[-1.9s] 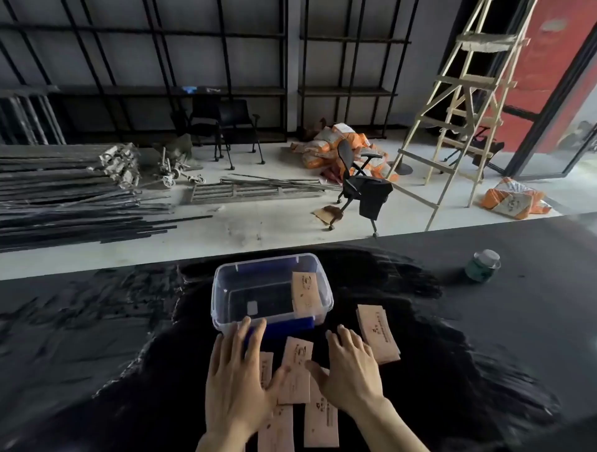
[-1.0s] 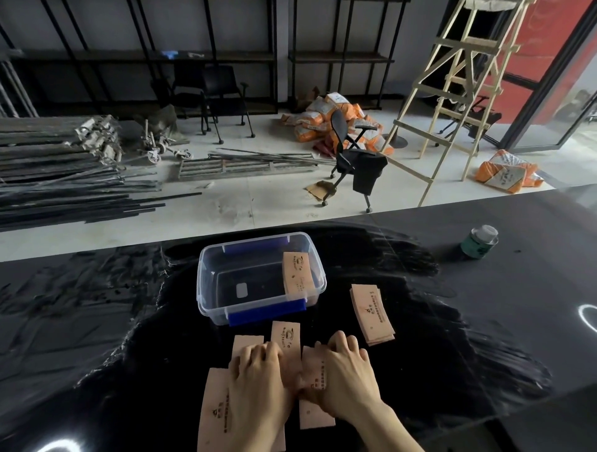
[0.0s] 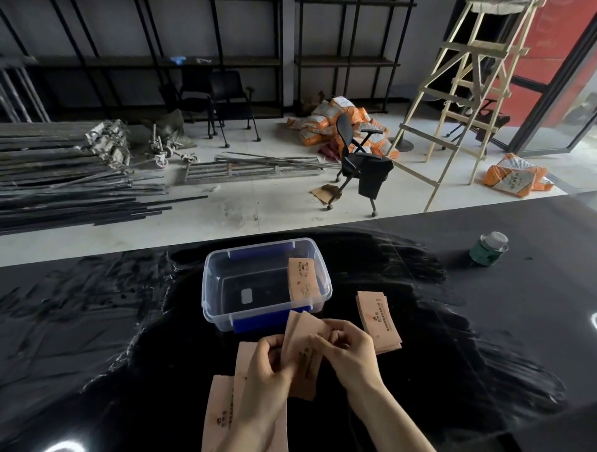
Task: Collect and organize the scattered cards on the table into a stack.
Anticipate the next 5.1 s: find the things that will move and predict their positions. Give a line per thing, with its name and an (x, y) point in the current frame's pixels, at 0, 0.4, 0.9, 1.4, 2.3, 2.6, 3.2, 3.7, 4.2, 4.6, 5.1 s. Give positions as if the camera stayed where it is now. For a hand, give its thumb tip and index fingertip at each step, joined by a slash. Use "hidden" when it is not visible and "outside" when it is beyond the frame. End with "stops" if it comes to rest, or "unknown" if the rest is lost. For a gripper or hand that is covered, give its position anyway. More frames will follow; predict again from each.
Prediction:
tan printed card (front of the gathered stack): (304, 354) (306, 357) (296, 361) (289, 358) (300, 361) (294, 361) (285, 362) (277, 369) (263, 370) (258, 354) (311, 335)
tan printed card: (244, 365) (249, 365) (255, 375) (269, 355) hidden hidden hidden hidden hidden hidden hidden
tan printed card: (279, 429) (279, 429) (279, 429) (279, 429) (270, 401) (260, 372) hidden hidden hidden hidden hidden
tan printed card: (218, 413) (218, 413) (218, 413) (218, 413) (218, 413) (218, 413) (216, 421) (215, 426) (208, 386) (227, 355) hidden
left hand: (299, 352)/(290, 339) (275, 353)/(271, 342) (258, 374)/(239, 344) (266, 352)/(273, 336) (289, 415)/(263, 350) (258, 348)/(259, 342) (251, 350)/(252, 338) (241, 391)/(207, 350) (221, 363)/(219, 357) (233, 323)/(240, 323) (310, 330)/(293, 315)
right hand: (308, 338)/(318, 324) (310, 352)/(311, 337) (303, 352)/(308, 332) (298, 349)/(296, 336) (302, 350)/(306, 333) (295, 353)/(300, 339) (289, 351)/(292, 336) (283, 358)/(286, 345) (268, 360)/(274, 345) (264, 347)/(267, 333) (315, 333)/(314, 316)

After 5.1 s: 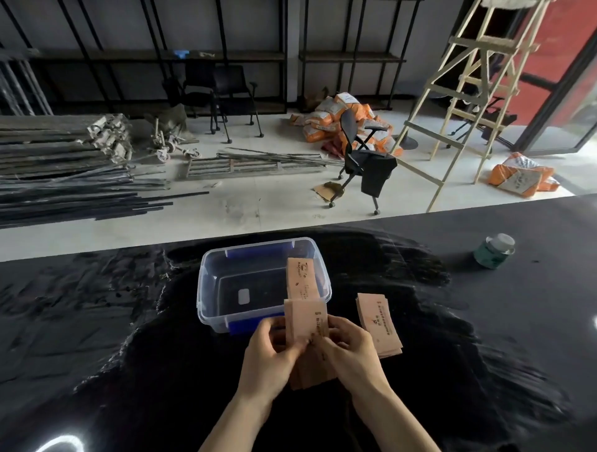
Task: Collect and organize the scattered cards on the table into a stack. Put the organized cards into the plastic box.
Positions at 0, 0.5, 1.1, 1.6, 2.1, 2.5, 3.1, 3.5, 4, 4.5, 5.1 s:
tan printed card (front of the gathered stack): (309, 340) (378, 312) (373, 319) (381, 326) (381, 319) (383, 318) (386, 317) (366, 335) (353, 338) (347, 342) (347, 345)
left hand: (308, 335)/(291, 318) (378, 313)/(356, 293) (376, 323)/(355, 318) (393, 324)/(370, 313) (377, 347)/(370, 306) (381, 342)/(375, 311) (384, 340)/(376, 308) (347, 344)/(362, 310) (348, 318)/(336, 309) (318, 319)/(327, 316) (323, 321)/(332, 323)
right hand: (314, 337)/(313, 320) (386, 312)/(389, 301) (384, 312)/(390, 306) (394, 316)/(388, 314) (414, 302)/(375, 299) (421, 296)/(370, 304) (410, 289)/(387, 294) (373, 313)/(373, 325) (374, 316)/(366, 328) (377, 314)/(364, 335) (377, 317)/(362, 336)

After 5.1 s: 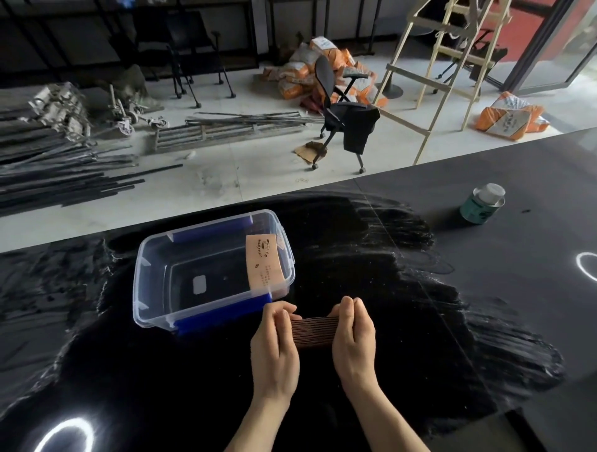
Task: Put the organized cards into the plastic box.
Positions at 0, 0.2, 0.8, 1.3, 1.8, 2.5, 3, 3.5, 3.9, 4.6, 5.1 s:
tan printed card (front of the gathered stack): (314, 332) (314, 333) (309, 310) (262, 287) (198, 258) (213, 293) (240, 313) stops
clear plastic box with blue latches: (214, 271) (214, 271) (214, 271) (214, 271) (216, 269) (225, 299) (222, 315) stops
left hand: (284, 309)/(296, 309) (323, 343)/(309, 309) (310, 325)/(298, 296) (263, 284)/(261, 274) (196, 251)/(197, 253) (211, 288)/(201, 293) (243, 317)/(224, 314) (240, 304)/(220, 306) (232, 311)/(229, 292) (238, 305)/(220, 306) (231, 315)/(227, 321)
right hand: (348, 297)/(334, 318) (347, 299)/(334, 320) (322, 296)/(319, 283) (270, 283)/(270, 262) (240, 276)/(232, 263) (246, 338)/(227, 329) (246, 364)/(231, 360) (237, 354)/(242, 333) (233, 331)/(251, 300) (240, 331)/(256, 317) (241, 326)/(254, 313)

